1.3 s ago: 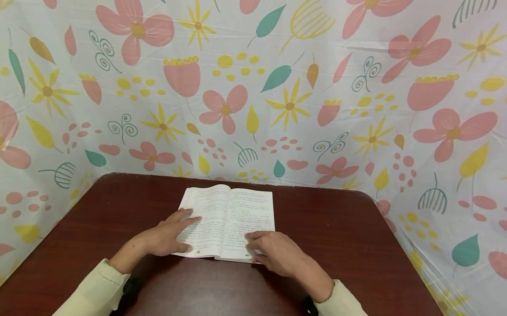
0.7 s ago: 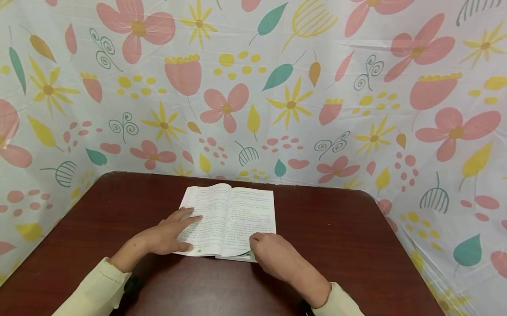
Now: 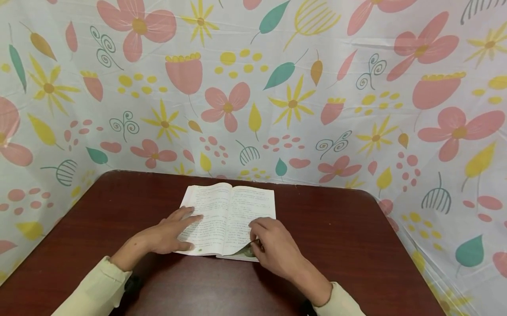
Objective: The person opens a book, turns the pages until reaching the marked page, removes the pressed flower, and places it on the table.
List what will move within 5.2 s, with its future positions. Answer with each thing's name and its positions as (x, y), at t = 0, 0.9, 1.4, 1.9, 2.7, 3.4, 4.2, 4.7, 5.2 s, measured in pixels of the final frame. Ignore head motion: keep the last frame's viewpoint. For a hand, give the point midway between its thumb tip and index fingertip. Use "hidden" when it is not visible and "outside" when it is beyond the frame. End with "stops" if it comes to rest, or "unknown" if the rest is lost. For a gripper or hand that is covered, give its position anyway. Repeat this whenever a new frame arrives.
right hand: (260, 240) (241, 242) (235, 264) (242, 257) (257, 252) (270, 217) (236, 247) (232, 264) (238, 260)

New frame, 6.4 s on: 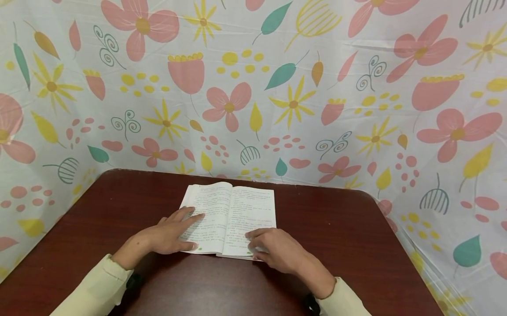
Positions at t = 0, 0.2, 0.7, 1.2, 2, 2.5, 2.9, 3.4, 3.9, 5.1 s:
right hand: (260, 253) (261, 252) (265, 237) (255, 220) (235, 262) (235, 268) (247, 250) (257, 246) (259, 248) (261, 215)

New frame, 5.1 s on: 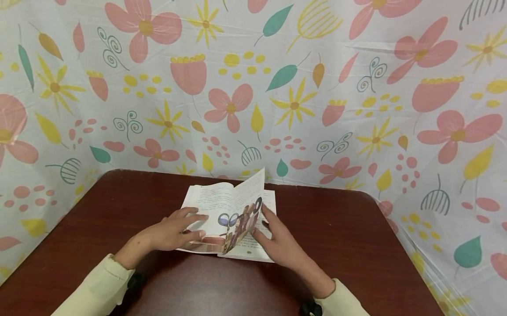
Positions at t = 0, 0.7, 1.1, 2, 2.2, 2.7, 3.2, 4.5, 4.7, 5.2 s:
left hand: (213, 225) (199, 195) (208, 210) (212, 230) (212, 230) unknown
right hand: (262, 215) (235, 256) (236, 262) (262, 251) (264, 248) (266, 244) (267, 218) (242, 259) (247, 253) (261, 252)

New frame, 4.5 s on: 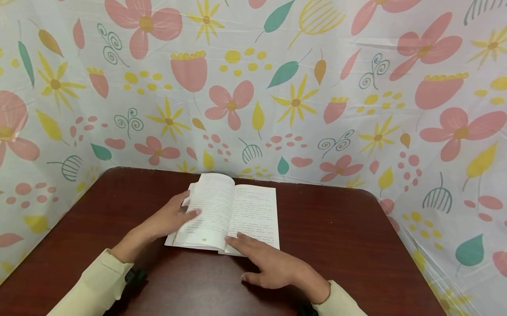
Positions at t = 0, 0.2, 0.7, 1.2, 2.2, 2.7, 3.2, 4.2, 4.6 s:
left hand: (204, 200) (210, 215) (210, 227) (210, 227) (201, 193) (210, 215) (211, 228) (213, 218) (205, 199)
right hand: (243, 256) (248, 251) (261, 249) (272, 217) (238, 251) (242, 252) (259, 250) (255, 219) (242, 243)

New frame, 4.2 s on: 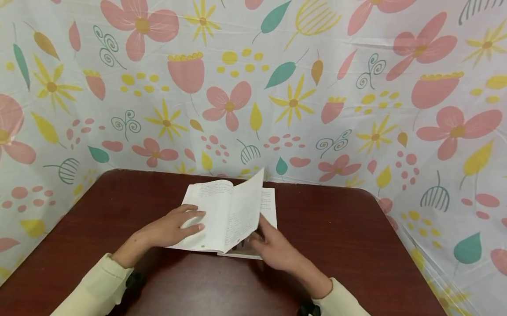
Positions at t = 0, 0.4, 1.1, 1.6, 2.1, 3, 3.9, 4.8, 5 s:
left hand: (212, 220) (203, 201) (213, 220) (212, 228) (212, 228) (211, 212) (206, 207) (210, 228) (210, 228)
right hand: (254, 220) (241, 245) (248, 252) (259, 251) (269, 249) (256, 225) (240, 255) (263, 249) (267, 244)

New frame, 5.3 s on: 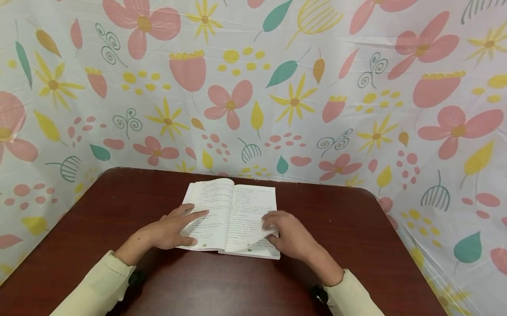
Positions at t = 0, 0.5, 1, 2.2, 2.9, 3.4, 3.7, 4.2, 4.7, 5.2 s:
left hand: (211, 227) (211, 225) (209, 209) (211, 223) (212, 226) (211, 226) (211, 226) (211, 226) (210, 207) (198, 191)
right hand: (273, 230) (266, 212) (246, 235) (243, 256) (262, 250) (268, 250) (270, 249) (273, 213) (250, 231) (240, 256)

